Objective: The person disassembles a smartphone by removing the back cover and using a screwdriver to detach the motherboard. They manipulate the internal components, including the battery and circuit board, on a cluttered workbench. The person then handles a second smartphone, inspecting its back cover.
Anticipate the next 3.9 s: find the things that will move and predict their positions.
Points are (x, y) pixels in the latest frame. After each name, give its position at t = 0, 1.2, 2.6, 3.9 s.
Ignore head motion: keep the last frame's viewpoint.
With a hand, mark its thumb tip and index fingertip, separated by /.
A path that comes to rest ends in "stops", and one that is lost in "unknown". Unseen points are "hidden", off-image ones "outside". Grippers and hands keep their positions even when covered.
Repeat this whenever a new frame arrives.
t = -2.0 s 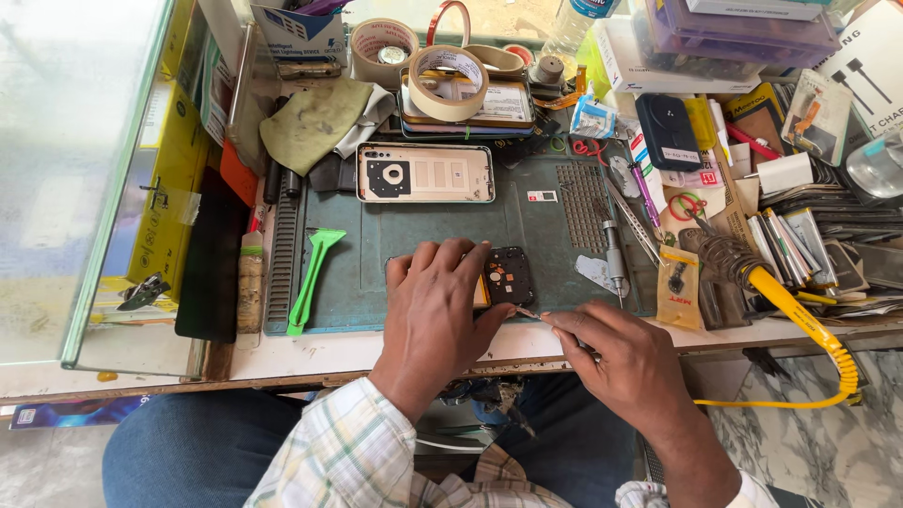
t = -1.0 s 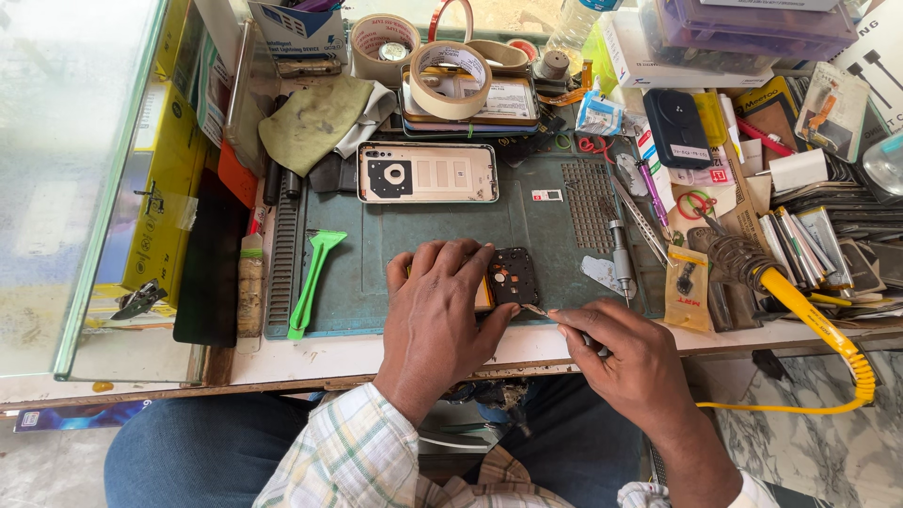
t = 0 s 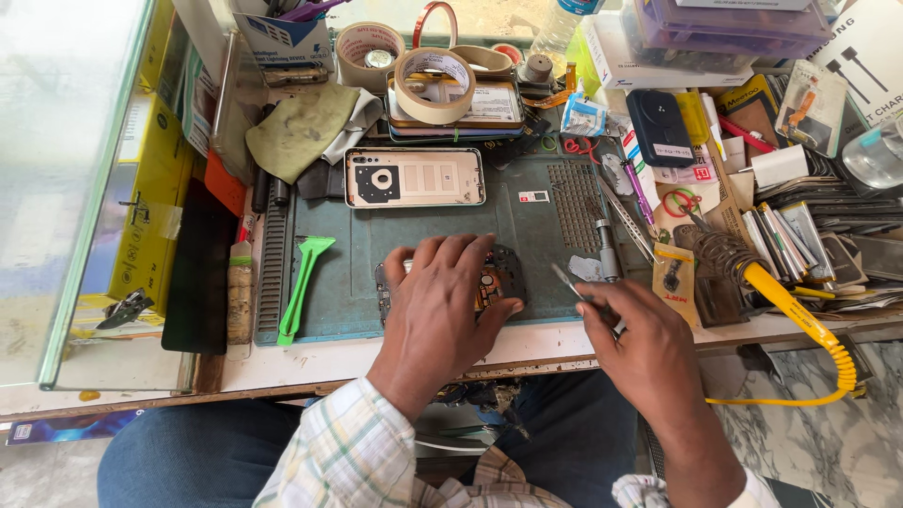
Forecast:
black plastic motherboard cover: (505, 274) (551, 266) (562, 230) (562, 230)
thin metal pry tool: (600, 310) (632, 346) (616, 275) (616, 275)
left hand: (517, 305)/(485, 235) (493, 329)/(457, 246) (485, 319)/(447, 238) (458, 326)/(453, 229)
right hand: (583, 309)/(583, 288) (558, 270)/(564, 236) (604, 275)/(621, 263) (563, 325)/(572, 309)

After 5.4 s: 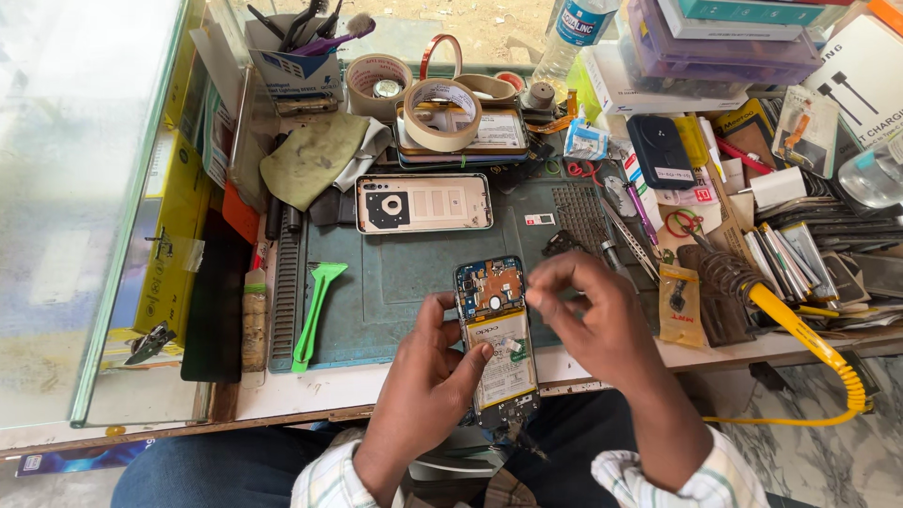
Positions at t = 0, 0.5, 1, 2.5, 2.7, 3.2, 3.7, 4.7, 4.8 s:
left hand: (488, 346)/(469, 305) (492, 348)/(471, 302) (492, 351)/(475, 300) (493, 349)/(473, 295) (493, 349)/(474, 294) (492, 348)/(473, 295) (488, 343)/(478, 300) (474, 321)/(478, 313) (475, 313)/(480, 319)
right hand: (535, 297)/(542, 288) (525, 319)/(533, 304) (525, 320)/(536, 306) (499, 323)/(504, 306) (498, 325)/(502, 308) (506, 322)/(509, 305) (532, 328)/(529, 300) (521, 356)/(524, 337) (522, 358)/(524, 342)

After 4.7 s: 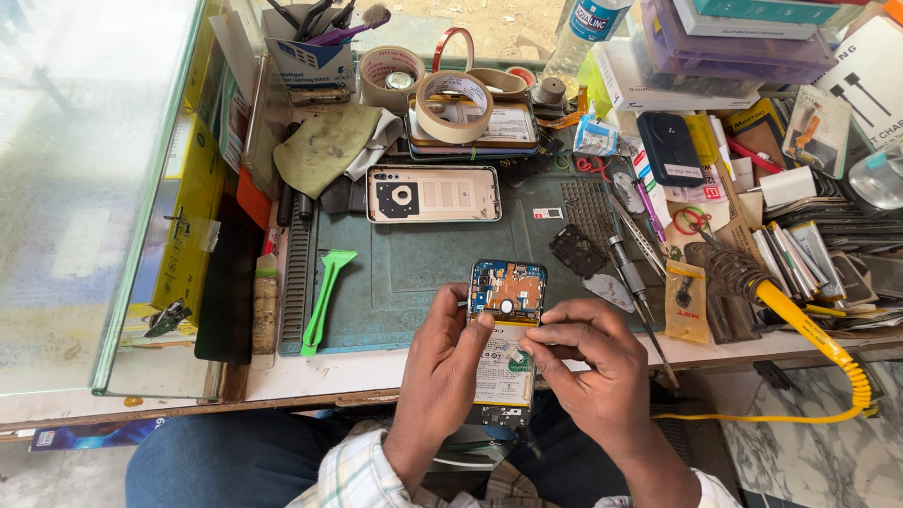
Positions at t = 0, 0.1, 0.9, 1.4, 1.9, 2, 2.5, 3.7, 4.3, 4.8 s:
opened smartphone body with battery: (504, 344) (503, 347) (494, 343) (495, 344) (489, 346) (489, 346) (491, 348) (496, 356) (497, 356) (489, 358)
thin metal pry tool: (648, 327) (648, 327) (648, 327) (648, 327) (648, 327) (648, 327) (648, 327) (688, 330) (554, 394) (562, 396)
blue and copper motherboard: (508, 289) (506, 292) (495, 292) (494, 293) (488, 291) (488, 290) (491, 294) (503, 301) (501, 301) (493, 302)
left hand: (485, 313)/(488, 305) (485, 304)/(489, 311) (474, 310)/(490, 303) (486, 318)/(489, 308) (499, 316)/(487, 304) (498, 316)/(487, 302) (501, 316)/(489, 308) (509, 329)/(490, 288) (507, 327)/(473, 283) (503, 326)/(477, 284)
right hand: (529, 348)/(533, 330) (530, 351)/(533, 335) (524, 360)/(533, 348) (521, 353)/(527, 321) (515, 355)/(512, 326) (516, 355)/(514, 328) (626, 313)/(642, 285) (679, 313)/(665, 277) (546, 333)/(551, 321) (542, 361)/(559, 364)

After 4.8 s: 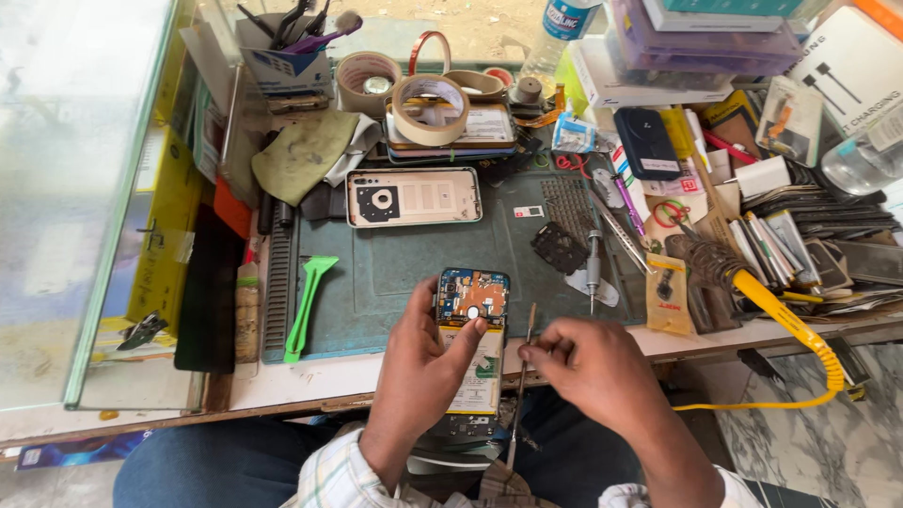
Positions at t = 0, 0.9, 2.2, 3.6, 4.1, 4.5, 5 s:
opened smartphone body with battery: (471, 353) (475, 374) stops
thin metal pry tool: (522, 384) (627, 288) (588, 276) (597, 273) (589, 266) stops
blue and copper motherboard: (474, 298) (498, 323) (500, 334) stops
left hand: (483, 321)/(458, 280) (501, 354)/(491, 286) (503, 366)/(496, 293) (499, 368)/(488, 274) (506, 369)/(500, 275) (502, 363)/(495, 278) (504, 365)/(500, 288)
right hand: (526, 354)/(544, 356) (643, 260)/(623, 275) (582, 277)/(572, 283) (590, 278)/(581, 279) (581, 272)/(571, 278) stops

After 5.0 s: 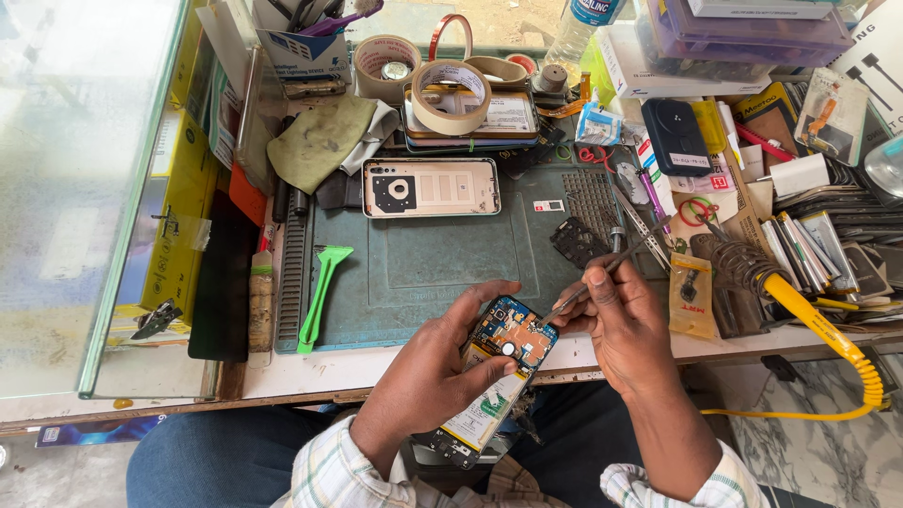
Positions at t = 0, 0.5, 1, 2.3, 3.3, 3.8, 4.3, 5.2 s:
opened smartphone body with battery: (488, 381) (492, 382) (490, 378) (488, 361) (486, 357) (485, 353) (484, 350) (468, 315)
thin metal pry tool: (610, 270) (677, 264) (608, 354) (627, 327) (637, 332) (623, 349) (608, 330) (579, 325)
blue and copper motherboard: (516, 333) (517, 333) (514, 327) (542, 302) (551, 296) (551, 295) (549, 289) (542, 292)
left hand: (520, 368)/(518, 287) (519, 366)/(519, 291) (517, 360)/(511, 281) (514, 344)/(489, 258) (507, 331)/(470, 251) (501, 324)/(464, 252) (497, 321)/(453, 249) (483, 293)/(460, 224)
right hand: (600, 273)/(588, 279) (648, 276)/(623, 279) (557, 342)/(551, 308) (579, 333)/(580, 318) (582, 332)/(591, 316) (569, 336)/(565, 319) (560, 330)/(558, 314) (546, 328)/(545, 312)

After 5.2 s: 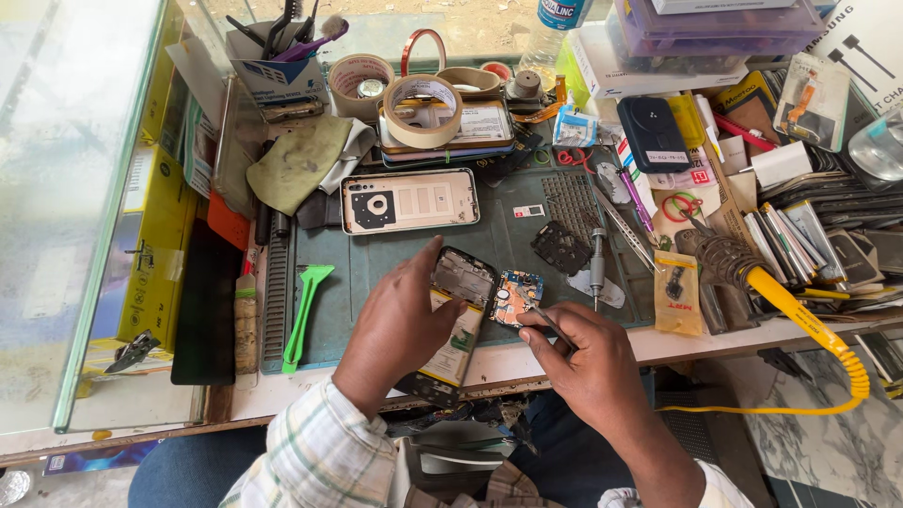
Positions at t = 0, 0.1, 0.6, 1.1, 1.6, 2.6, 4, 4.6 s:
opened smartphone body with battery: (446, 326) (446, 324) (438, 319) (438, 317) (439, 302) (434, 312) stops
thin metal pry tool: (557, 330) (555, 329) (547, 334) (537, 332) (537, 329) (601, 324) (205, 204) (428, 267)
small piece of clear tape: (175, 264) (175, 264) (175, 264) (175, 264) (175, 264) (175, 264) (174, 267) (371, 310)
left hand: (460, 303)/(434, 237) (457, 305)/(430, 239) (481, 350)/(422, 261) (468, 344)/(426, 271) (461, 330)/(441, 255) (360, 343)/(342, 295) (371, 331)/(359, 319) (361, 324)/(361, 294)
right hand: (524, 335)/(524, 319) (523, 335)/(524, 318) (518, 336)/(522, 321) (514, 334)/(531, 325) (511, 332)/(526, 325) (573, 304)/(559, 308) (178, 255)/(195, 265) (392, 313)/(396, 318)

